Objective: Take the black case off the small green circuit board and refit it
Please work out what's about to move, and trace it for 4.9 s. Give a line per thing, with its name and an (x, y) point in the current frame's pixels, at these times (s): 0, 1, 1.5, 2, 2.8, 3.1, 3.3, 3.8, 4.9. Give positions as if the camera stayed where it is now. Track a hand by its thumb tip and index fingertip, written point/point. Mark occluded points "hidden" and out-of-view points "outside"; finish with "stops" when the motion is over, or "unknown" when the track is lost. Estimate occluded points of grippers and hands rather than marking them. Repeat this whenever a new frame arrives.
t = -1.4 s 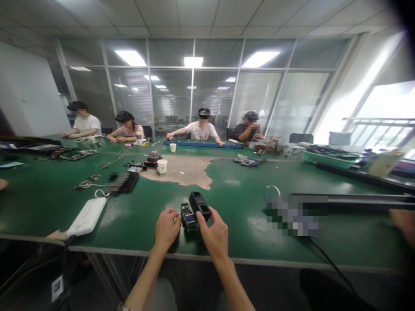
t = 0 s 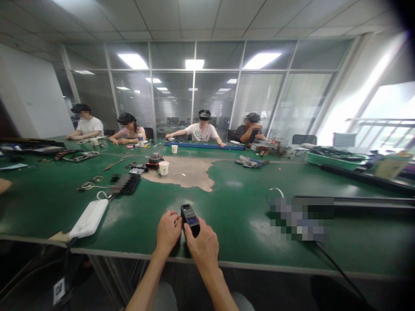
black plastic case: (190, 219) (208, 214) (208, 215) (194, 208) (189, 218) (190, 215) stops
right hand: (190, 225)/(196, 221) (208, 220)/(215, 214) (208, 221)/(214, 214) (196, 217)/(201, 208) (188, 226)/(195, 220) (192, 225)/(197, 221) (190, 221)/(201, 210) (191, 220)/(197, 212) (192, 221)/(198, 216)

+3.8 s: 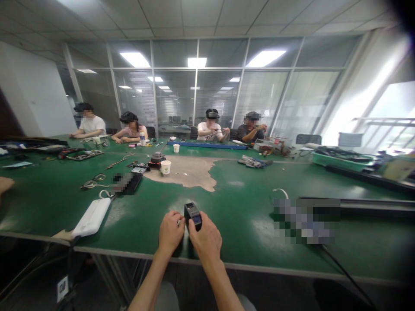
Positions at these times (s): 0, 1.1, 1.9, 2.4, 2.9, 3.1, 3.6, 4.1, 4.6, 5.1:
black plastic case: (193, 216) (195, 218) (217, 212) (216, 213) (209, 206) (198, 205) (195, 215) (196, 217) (196, 216) (197, 207)
right hand: (194, 221)/(200, 213) (195, 222)/(201, 217) (218, 215)/(224, 211) (215, 218)/(229, 210) (212, 213)/(217, 207) (200, 212)/(206, 205) (197, 220)/(204, 212) (195, 222)/(206, 213) (196, 222)/(203, 217) (199, 211)/(205, 207)

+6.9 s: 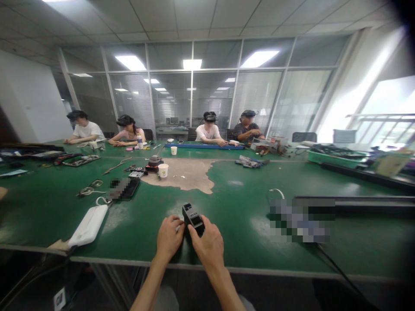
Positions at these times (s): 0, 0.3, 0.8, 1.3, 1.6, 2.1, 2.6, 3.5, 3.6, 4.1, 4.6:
black plastic case: (193, 219) (193, 222) (192, 221) (192, 222) (193, 222) (203, 203) (217, 218) (195, 215) (194, 217) (193, 223) (191, 222)
right hand: (194, 226)/(201, 216) (195, 230)/(201, 220) (193, 229)/(200, 219) (193, 228)/(200, 220) (195, 229)/(200, 224) (205, 213)/(211, 204) (218, 223)/(226, 216) (196, 221)/(203, 212) (195, 222)/(201, 212) (195, 231)/(201, 220) (193, 226)/(199, 218)

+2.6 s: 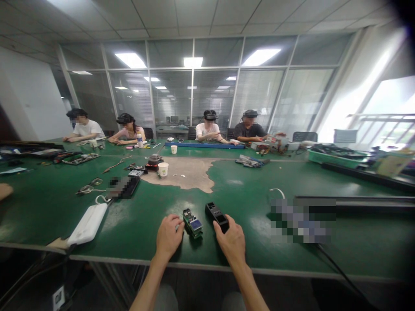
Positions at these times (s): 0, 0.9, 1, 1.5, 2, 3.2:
black plastic case: (217, 217) (195, 214) (194, 216) (193, 223) (191, 221) (216, 213)
right hand: (218, 222)/(226, 215) (196, 221)/(203, 211) (194, 221)/(201, 211) (194, 230)/(201, 219) (193, 225)/(199, 217) (217, 218)/(224, 212)

